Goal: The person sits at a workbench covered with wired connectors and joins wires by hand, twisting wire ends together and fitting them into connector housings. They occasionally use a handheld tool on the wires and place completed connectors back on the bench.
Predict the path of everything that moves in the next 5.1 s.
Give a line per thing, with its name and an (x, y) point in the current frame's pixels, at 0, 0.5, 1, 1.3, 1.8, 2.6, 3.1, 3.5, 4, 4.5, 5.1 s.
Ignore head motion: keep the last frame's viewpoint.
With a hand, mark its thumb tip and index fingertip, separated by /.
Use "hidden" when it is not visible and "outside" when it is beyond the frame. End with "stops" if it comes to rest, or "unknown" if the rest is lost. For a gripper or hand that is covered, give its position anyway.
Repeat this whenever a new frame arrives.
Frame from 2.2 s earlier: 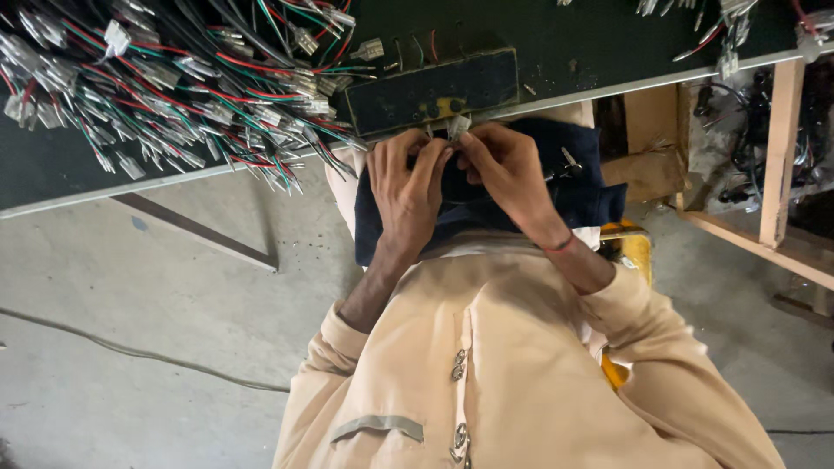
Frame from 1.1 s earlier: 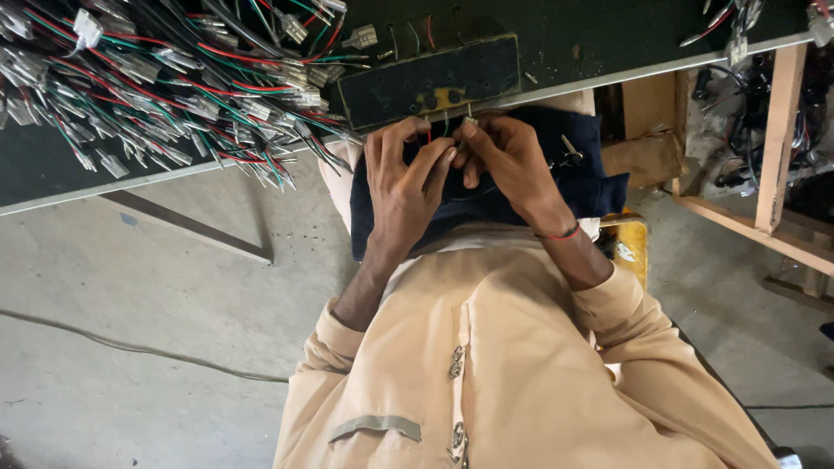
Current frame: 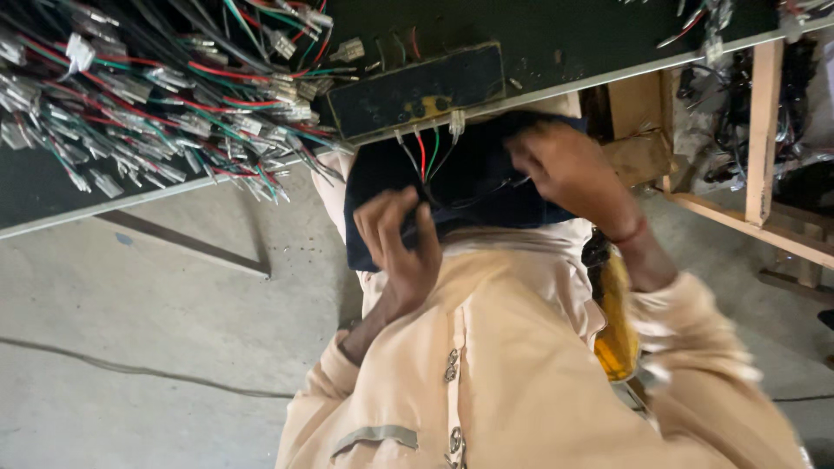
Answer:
black cable with key switch and coloured wires: (467, 202) (478, 194) (484, 198) (482, 205) (488, 188) (488, 213) (477, 211) (479, 218) (474, 217) stops
left hand: (432, 204)/(419, 196) (553, 189)/(565, 135) (581, 201)/(564, 190) (571, 216)/(558, 203) (578, 206)/(572, 185) (574, 258)/(583, 239) (548, 267)/(560, 250) (558, 277)/(567, 257) (552, 272)/(560, 251) (540, 280)/(548, 255) (550, 267)/(550, 249)
right hand: (510, 167)/(501, 145) (576, 182)/(575, 147) (616, 202)/(607, 185) (612, 211)/(607, 202) (603, 197)/(614, 212) (468, 140)/(459, 138) (451, 115)/(441, 126) (431, 123)/(422, 121) (440, 125)/(429, 122) (438, 125)/(430, 117) (431, 127)/(425, 116)

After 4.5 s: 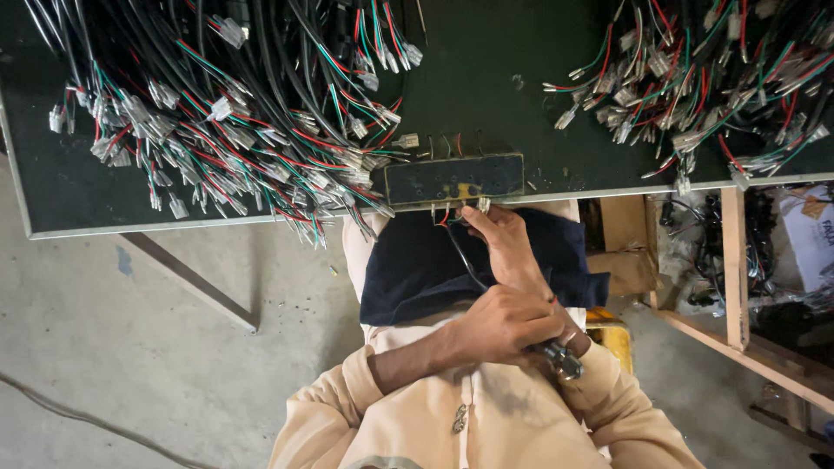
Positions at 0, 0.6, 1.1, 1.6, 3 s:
left hand: (542, 354)/(551, 330) (551, 344)/(553, 325) (552, 328)/(551, 312) (563, 302)/(556, 291) (573, 301)/(562, 286)
right hand: (467, 207)/(460, 200) (462, 207)/(457, 198) (528, 229)/(509, 218) (607, 318)/(603, 292) (611, 277)/(623, 276)

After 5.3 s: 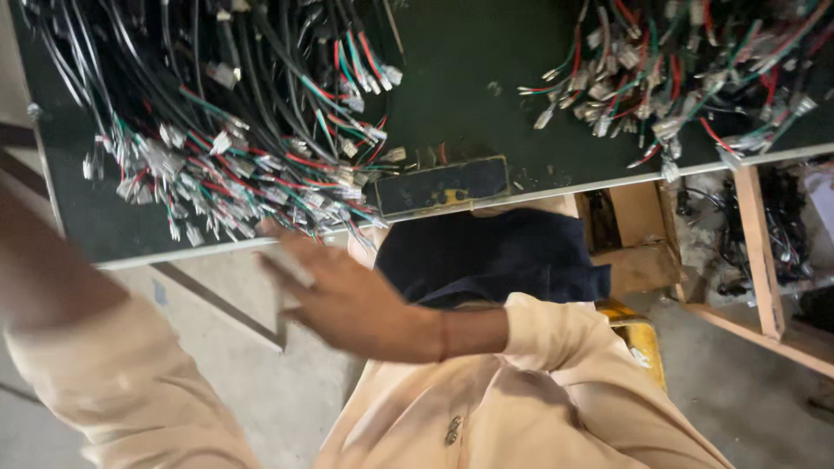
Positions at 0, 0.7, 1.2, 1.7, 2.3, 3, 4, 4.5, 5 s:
black cable with key switch and coloured wires: hidden hidden (638, 160) (501, 289) (479, 275) (456, 272) stops

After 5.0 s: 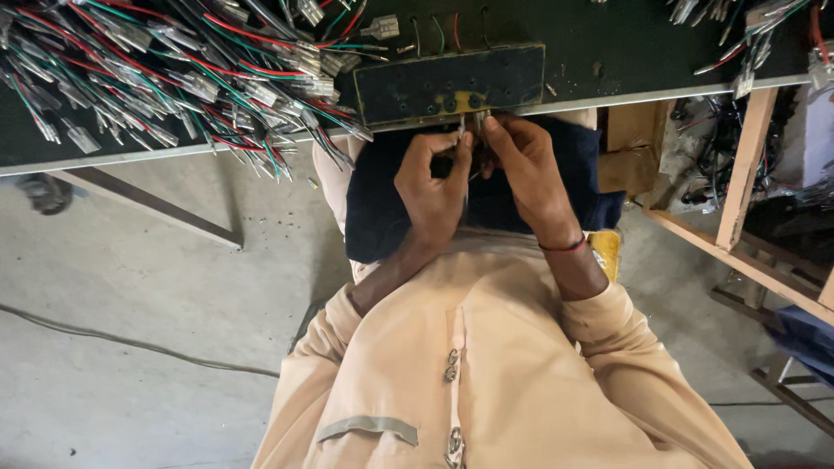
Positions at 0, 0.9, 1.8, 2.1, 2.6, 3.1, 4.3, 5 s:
left hand: (469, 140)/(454, 143) (440, 141)/(432, 136) (446, 127)/(442, 133) (431, 135)/(434, 148) (434, 138)/(433, 152) (431, 124)/(434, 143) (455, 157)/(458, 169) (465, 151)/(455, 164)
right hand: (490, 124)/(475, 139) (466, 138)/(460, 137) (466, 137)/(458, 136) (466, 137)/(460, 137) (465, 136)/(460, 139) (486, 137)/(458, 137) (529, 197)/(529, 173) (524, 194)/(528, 172)

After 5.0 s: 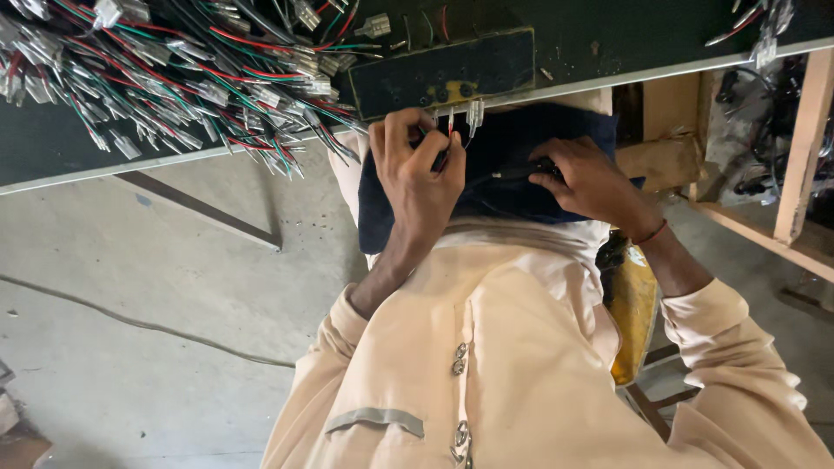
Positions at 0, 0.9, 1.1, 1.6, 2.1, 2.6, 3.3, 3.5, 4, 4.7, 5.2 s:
black cable with key switch and coloured wires: (480, 181) (482, 178) (482, 178) (481, 175) (487, 166) (474, 179) (458, 174) (477, 168) (506, 170) (512, 164) (530, 178)
left hand: (457, 136)/(447, 148) (457, 138)/(446, 149) (459, 139)/(448, 147) (460, 139)/(449, 147) (468, 126)/(459, 135) (466, 125)/(455, 130) (437, 152)/(431, 128) (441, 150)/(423, 112) (447, 147)/(439, 142) (456, 137)/(445, 137) (464, 127)/(453, 127)
right hand: (530, 181)/(534, 157) (532, 179)/(536, 155) (532, 178)/(536, 155) (530, 176)/(534, 153) (532, 167)/(526, 145) (483, 131)/(484, 126) (495, 113)/(496, 121) (527, 108)/(528, 117) (610, 91)/(604, 116) (634, 87)/(623, 107) (628, 123)/(626, 127)

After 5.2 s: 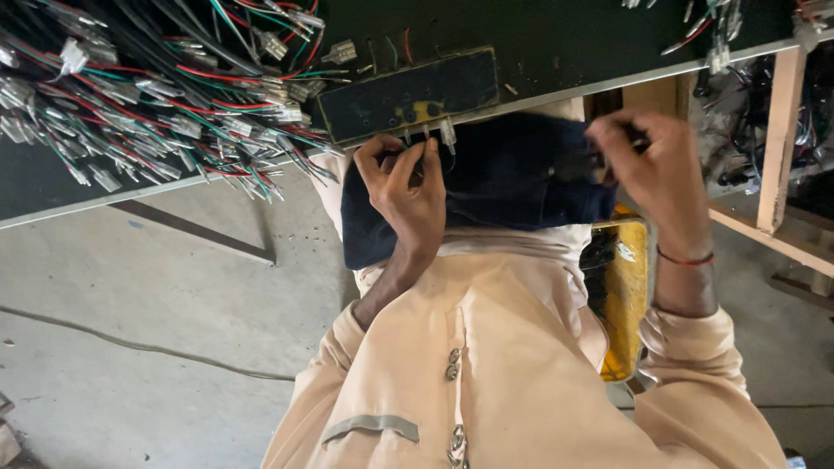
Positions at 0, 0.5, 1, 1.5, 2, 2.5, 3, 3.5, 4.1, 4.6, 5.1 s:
black cable with key switch and coloured wires: (502, 189) (467, 192) (433, 200) (425, 216) (436, 219) (438, 218) (436, 209) (443, 206) (495, 220) (493, 220) (504, 197)
left hand: (433, 143)/(422, 143) (432, 140)/(425, 141) (425, 181)/(418, 166) (410, 146)/(393, 144) (397, 160)/(390, 166) (397, 163)/(389, 166) (390, 153)/(388, 156) (382, 154)/(390, 160) (401, 151)/(406, 150) (569, 244)/(602, 199) (598, 192)/(596, 181)
right hand: (593, 130)/(592, 134) (454, 149)/(457, 135) (441, 136)/(445, 141) (441, 138)/(450, 144) (444, 139)/(455, 144) (444, 139)/(457, 144) (447, 138)/(451, 130) (468, 133)/(471, 127) (614, 166)/(598, 169) (641, 174)/(629, 173) (635, 206)/(652, 196)

